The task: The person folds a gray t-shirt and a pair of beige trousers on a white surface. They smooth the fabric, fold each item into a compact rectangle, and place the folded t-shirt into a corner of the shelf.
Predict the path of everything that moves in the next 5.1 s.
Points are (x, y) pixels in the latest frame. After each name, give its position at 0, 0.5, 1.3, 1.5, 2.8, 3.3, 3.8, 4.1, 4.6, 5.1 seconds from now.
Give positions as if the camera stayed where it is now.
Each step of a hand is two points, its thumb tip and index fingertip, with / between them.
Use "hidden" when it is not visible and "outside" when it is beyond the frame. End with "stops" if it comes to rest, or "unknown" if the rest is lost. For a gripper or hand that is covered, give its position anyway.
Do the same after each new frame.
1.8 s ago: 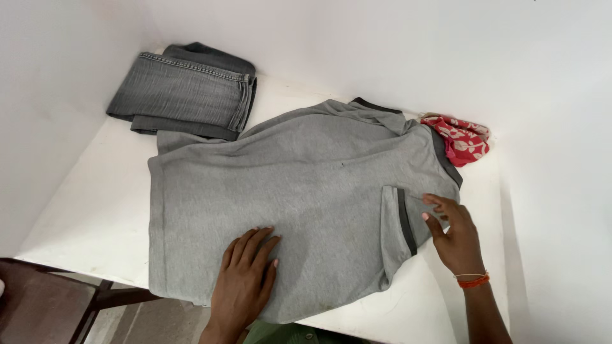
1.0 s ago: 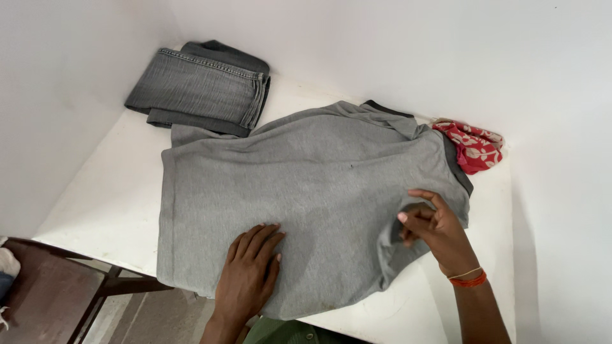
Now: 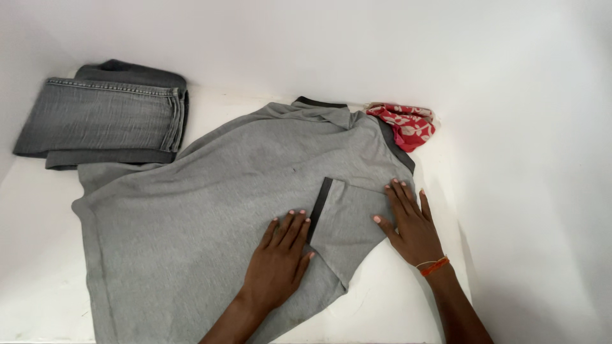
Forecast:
gray polo t-shirt: (249, 220) (259, 217) (263, 222) (261, 218) (259, 210) (259, 204) (261, 205) (274, 211) (292, 214) (291, 213)
left hand: (314, 254)/(307, 219) (336, 260)/(333, 227) (302, 142)/(307, 125) (301, 148)/(308, 132) (295, 153)/(288, 127) (277, 137)/(271, 120) (262, 142)/(249, 117) (261, 171)/(248, 143) (201, 170)/(188, 148) (147, 158)/(136, 139)
right hand: (376, 217)/(389, 186) (365, 218)/(376, 182) (336, 117)/(351, 107) (338, 119)/(340, 108) (342, 113)/(351, 112) (352, 100)/(357, 95) (323, 125)/(324, 100) (341, 142)/(342, 114) (358, 146)/(366, 126) (351, 129)/(347, 114)

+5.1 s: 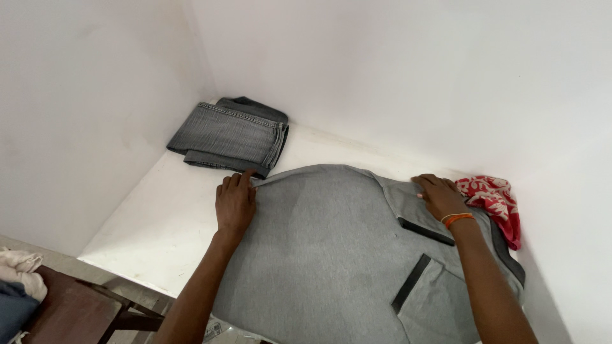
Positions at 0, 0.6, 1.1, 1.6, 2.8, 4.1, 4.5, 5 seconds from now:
gray polo t-shirt: (359, 260) (347, 266) (325, 240) (335, 252) (344, 274) (310, 260) (308, 259) (305, 255)
red floral cloth: (494, 204) (494, 204) (494, 204) (494, 204) (494, 204) (478, 210) (486, 211) (487, 210)
left hand: (255, 189)/(252, 173) (225, 182)/(222, 179) (195, 158)/(210, 147) (202, 204)/(217, 188) (192, 332)/(204, 328) (230, 257)/(233, 229) (228, 255)/(230, 226) (256, 274)/(249, 239)
right hand: (421, 194)/(417, 182) (427, 200)/(430, 189) (422, 163)/(427, 156) (443, 179)/(436, 170) (478, 265)/(477, 252) (415, 222)/(430, 196) (450, 210)/(454, 196) (367, 232)/(377, 201)

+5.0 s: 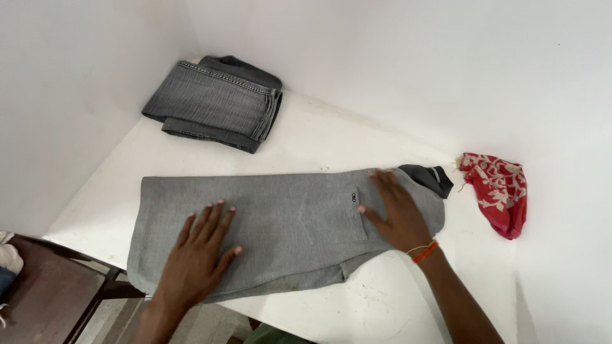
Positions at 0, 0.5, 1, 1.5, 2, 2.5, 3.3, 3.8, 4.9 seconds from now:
gray polo t-shirt: (292, 229) (306, 216) (321, 193) (313, 199) (318, 200) (314, 207) (310, 211) (309, 217) (320, 219)
left hand: (237, 248)/(230, 210) (223, 258)/(227, 228) (212, 240)/(216, 224) (193, 255)/(194, 242) (184, 241)/(185, 236) (170, 271)/(190, 258) (179, 269)/(183, 259) (174, 270)/(177, 257) (227, 205)/(213, 178)
right hand: (361, 207)/(375, 174) (370, 202)/(379, 170) (383, 183)/(397, 159) (387, 225)/(388, 221) (398, 220)/(399, 218) (392, 237)/(393, 233) (370, 247)/(371, 246) (367, 266)/(370, 259) (381, 194)/(399, 166)

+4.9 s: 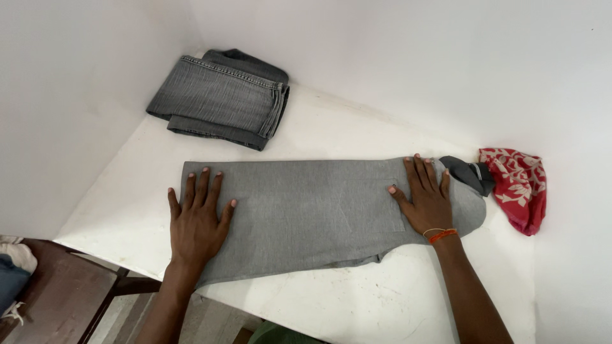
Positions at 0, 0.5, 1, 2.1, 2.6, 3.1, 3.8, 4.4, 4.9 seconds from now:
gray polo t-shirt: (327, 215) (324, 223) (319, 223) (313, 213) (307, 213) (292, 226) (331, 225) (344, 219) (346, 219)
left hand: (231, 202)/(216, 174) (245, 231)/(229, 201) (234, 231)/(219, 203) (170, 280)/(163, 280) (179, 287)/(167, 279) (155, 299)/(131, 284) (272, 289)/(256, 274) (340, 282)/(348, 266) (356, 307)/(359, 277)
right hand: (390, 188)/(408, 159) (357, 241)/(375, 197) (420, 214)/(446, 187) (213, 180)/(211, 155) (184, 181)/(190, 171) (168, 168)/(162, 144) (275, 151)/(269, 144) (327, 163)/(308, 160) (329, 164)/(318, 165)

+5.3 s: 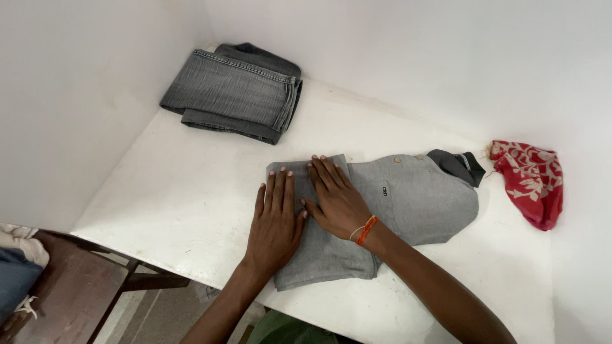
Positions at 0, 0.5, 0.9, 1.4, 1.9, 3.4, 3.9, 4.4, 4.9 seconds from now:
gray polo t-shirt: (363, 210) (362, 213) (362, 213) (355, 217) (354, 219) (336, 224) (340, 224) (340, 224) (333, 224)
left hand: (301, 210)/(286, 178) (304, 228)/(284, 192) (324, 277)/(299, 230) (318, 291)/(281, 236) (319, 247)/(302, 209) (285, 249)/(273, 215) (250, 190)/(235, 171) (250, 183)/(236, 174) (243, 183)/(241, 178)
right hand: (304, 200)/(312, 164) (322, 224)/(336, 179) (331, 278)/(346, 225) (340, 273)/(342, 226) (412, 182)/(433, 152) (425, 180)/(457, 162) (283, 319)/(283, 265) (278, 307)/(275, 292) (274, 310)/(271, 295)

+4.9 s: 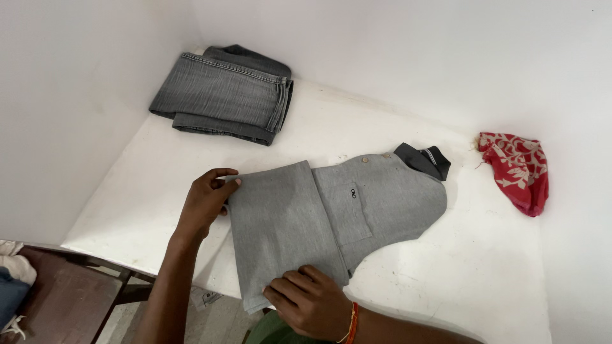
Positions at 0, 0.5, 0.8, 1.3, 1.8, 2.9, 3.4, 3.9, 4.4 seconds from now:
gray polo t-shirt: (330, 220) (306, 228) (308, 226) (360, 215) (385, 189) (412, 172) (399, 176) (391, 176) (372, 199)
left hand: (239, 181)/(237, 175) (217, 176)/(227, 175) (231, 160)/(240, 166) (306, 121)/(312, 124) (375, 102)/(373, 97) (441, 106)/(431, 95) (373, 165)/(369, 137) (363, 186)/(352, 151) (347, 179)/(328, 150)
right hand: (272, 305)/(268, 291) (280, 311)/(268, 303) (326, 308)/(316, 295) (413, 254)/(409, 231) (442, 219)/(434, 201) (410, 220)/(410, 219) (393, 228)/(383, 230) (402, 213)/(379, 228) (350, 245)/(324, 258)

